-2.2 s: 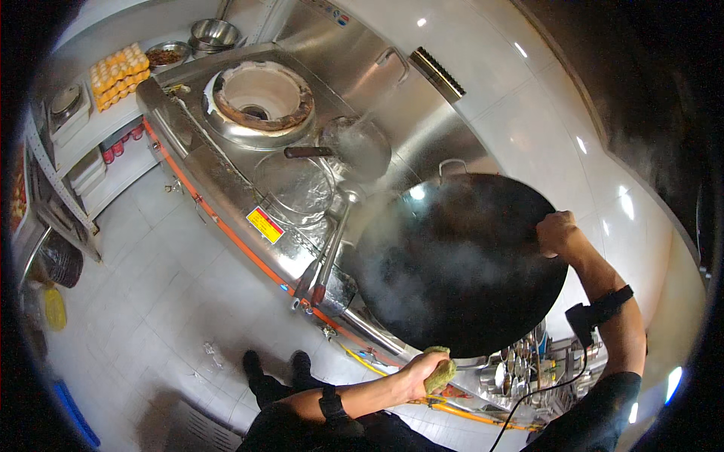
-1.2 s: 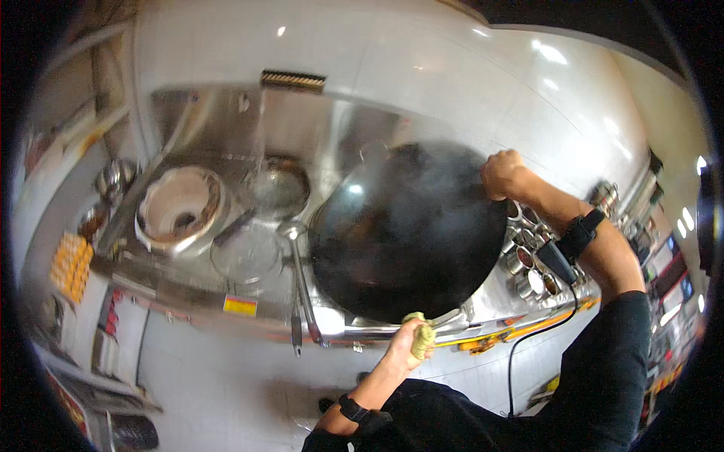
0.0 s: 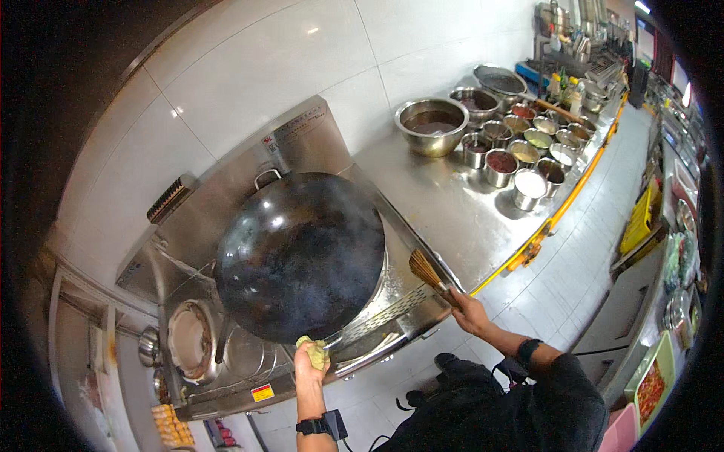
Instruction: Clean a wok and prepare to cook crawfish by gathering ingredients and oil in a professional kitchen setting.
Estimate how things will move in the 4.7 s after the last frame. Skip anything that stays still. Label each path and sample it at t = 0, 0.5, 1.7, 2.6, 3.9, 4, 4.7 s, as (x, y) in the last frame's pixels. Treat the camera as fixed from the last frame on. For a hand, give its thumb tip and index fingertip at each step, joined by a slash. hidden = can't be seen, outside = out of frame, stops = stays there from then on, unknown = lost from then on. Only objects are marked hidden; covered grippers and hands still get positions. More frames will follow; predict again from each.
yellow-green cloth: (315, 353) (314, 365) outside hidden (277, 451) (271, 447) (210, 348)
bamboo wok brush: (433, 278) (423, 270) (410, 302) stops
long steel ladle: hidden hidden (286, 347) (234, 371) (287, 359) (290, 359) (303, 346)
left hand: (308, 342)/(313, 343) (304, 353)/(312, 352) outside outside (271, 446)/(271, 444) (263, 440)/(263, 437) (203, 340)/(204, 340)
right hand: (454, 306)/(453, 284) (447, 305)/(439, 283) (333, 366)/(341, 371) (288, 401)/(293, 402) (356, 392)/(356, 387) (359, 391)/(359, 386) (385, 390)/(390, 382)

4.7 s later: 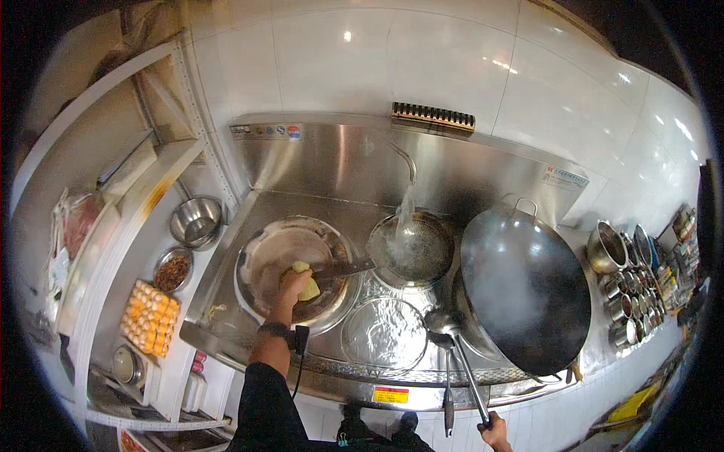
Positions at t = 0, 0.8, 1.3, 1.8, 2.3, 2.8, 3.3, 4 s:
yellow-green cloth: (305, 284) (362, 315) (313, 398) (326, 433) (312, 429) (278, 418) (293, 397) (290, 427)
long steel ladle: (464, 359) (460, 354) (449, 355) (455, 333) (437, 227) (453, 313) (463, 361) (454, 348)
steel strainer with dark handle: (409, 249) (400, 244) (371, 268) (388, 328) stops
steel swivel faucet: (400, 154) (400, 154) (400, 154) (400, 154) (411, 151) (406, 139) (406, 139) hidden
left hand: (309, 271)/(303, 270) (368, 306)/(367, 308) (321, 391)/(320, 388) (329, 428)/(333, 420) (301, 418)/(317, 426) (274, 417)/(272, 405) (251, 397)/(278, 382) (266, 421)/(277, 414)
right hand: (479, 426)/(488, 421) (475, 417)/(484, 408) (464, 410)/(471, 398) (462, 411)/(465, 406) (435, 285)/(439, 295) (456, 384)/(459, 380) (462, 426)/(466, 422) (462, 412)/(466, 404)

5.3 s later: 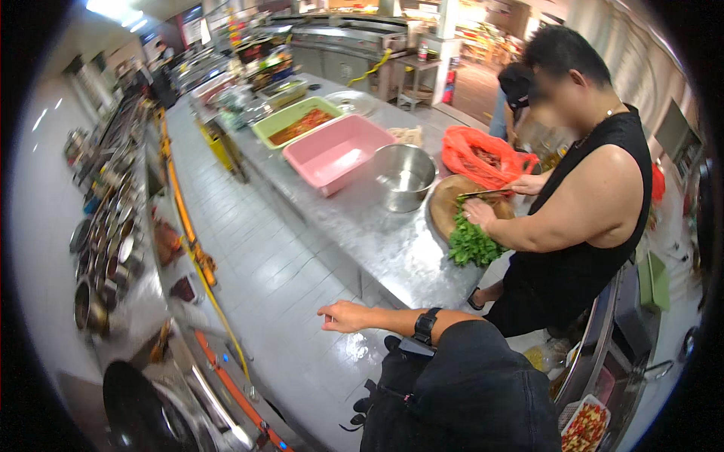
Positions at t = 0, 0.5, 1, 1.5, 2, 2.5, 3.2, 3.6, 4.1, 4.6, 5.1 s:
red plastic bag: (484, 156) (484, 156) (484, 156) (486, 155) (479, 163) (473, 136) (327, 12) (192, 157) outside hidden hidden
red plastic bag: hidden hidden hidden hidden hidden hidden hidden (162, 258) outside outside outside
left hand: outside (165, 394)/(154, 392) (199, 284)/(193, 277) (205, 263)/(198, 257) (228, 208)/(224, 203) (246, 191)/(242, 191) (233, 222)/(225, 213) (183, 267)/(153, 274) outside outside outside
right hand: (326, 327)/(322, 314) (360, 291)/(355, 280) (379, 158)/(380, 145) (444, 147)/(470, 136) (511, 152)/(517, 152) (496, 95)/(496, 94) outside unknown

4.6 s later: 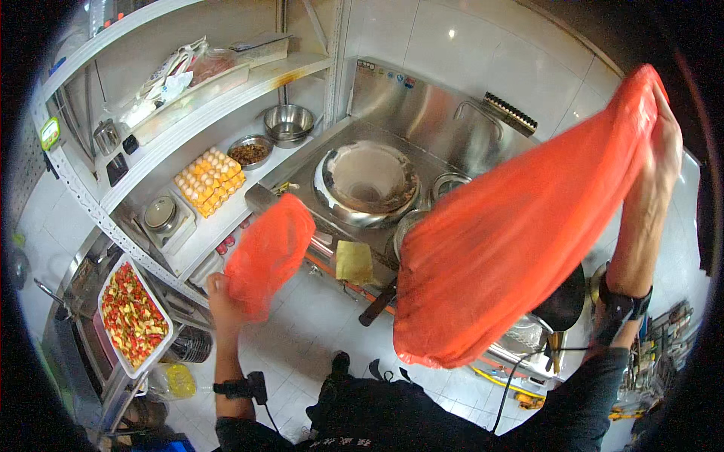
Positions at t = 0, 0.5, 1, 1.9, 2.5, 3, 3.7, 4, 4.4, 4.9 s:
steel strainer with dark handle: (405, 243) (405, 243) (405, 243) (405, 243) (405, 243) (405, 243) (418, 251) (409, 240) (406, 231) (385, 245)
red plastic bag: (520, 237) (365, 169) (384, 211) (433, 215) (437, 221) (441, 224) (435, 213) (450, 197) (463, 157) (374, 123)
red plastic bag: (269, 258) (312, 336) (311, 302) (307, 267) (366, 260) (311, 236) (376, 325) (378, 324) (376, 321) (288, 342)
pile of crawfish: hidden hidden (361, 239) hidden hidden hidden (406, 259) (382, 238) (398, 240) (396, 241)
left hand: (237, 289)/(229, 271) (289, 287)/(297, 278) (303, 212)/(306, 210) (308, 226)/(295, 226) (391, 209)/(394, 203) (287, 192)/(282, 196) (375, 322)/(377, 319) (386, 323)/(380, 326) (383, 315)/(383, 322) (258, 348)/(259, 340)
right hand: (654, 89)/(644, 78) (450, 11)/(451, 21) (453, 155)/(452, 156) (443, 166)/(438, 167) (433, 195)/(431, 184) (444, 196)/(447, 192) (479, 169)/(480, 164) (495, 149)/(497, 144) (502, 105)/(500, 103) (390, 84)/(375, 72)

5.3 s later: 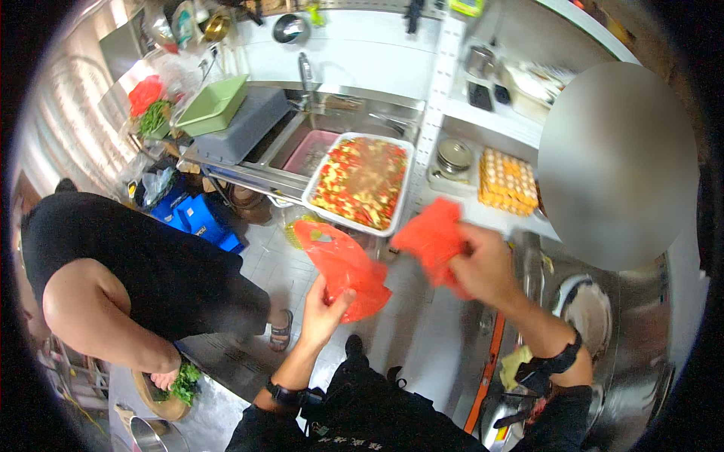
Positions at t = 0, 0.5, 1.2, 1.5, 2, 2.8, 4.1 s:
red plastic bag: (436, 241) (275, 199) (194, 232) (160, 234) (133, 152) hidden hidden
red plastic bag: (345, 269) (230, 199) hidden hidden hidden hidden hidden
left hand: (351, 290)/(346, 269) (249, 176)/(247, 171) (159, 224)/(158, 226) (142, 218)/(143, 216) (119, 159)/(117, 152) (228, 219)/(228, 222) (264, 241)/(263, 245)
right hand: (453, 251)/(443, 242) (271, 160)/(268, 143) (370, 95)/(373, 97) (282, 98)/(284, 97) (245, 78)/(249, 77) (327, 114)/(336, 115) (430, 379)/(431, 376)

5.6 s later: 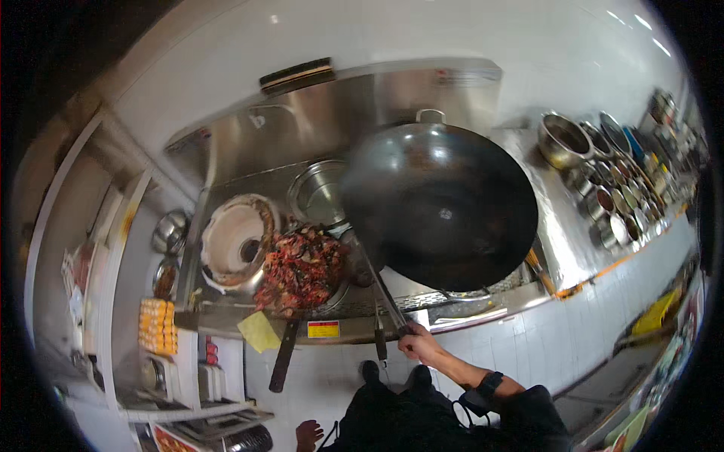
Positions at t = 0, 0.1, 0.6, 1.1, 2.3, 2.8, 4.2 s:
long steel ladle: (379, 282) (379, 285) (318, 241) (308, 169) (285, 246) (251, 237) (262, 239)
left hand: (307, 423)/(314, 420) (308, 422)/(316, 420) (292, 383)/(297, 382) (300, 416)/(298, 416) (266, 225)/(270, 217) (297, 228)/(306, 225) (292, 228)/(297, 218)
right hand: (400, 347)/(397, 335) (397, 337)/(397, 332) (357, 312)/(351, 301) (303, 224)/(307, 226) (326, 311)/(320, 313) (268, 363)/(285, 360) (293, 339)/(298, 336)

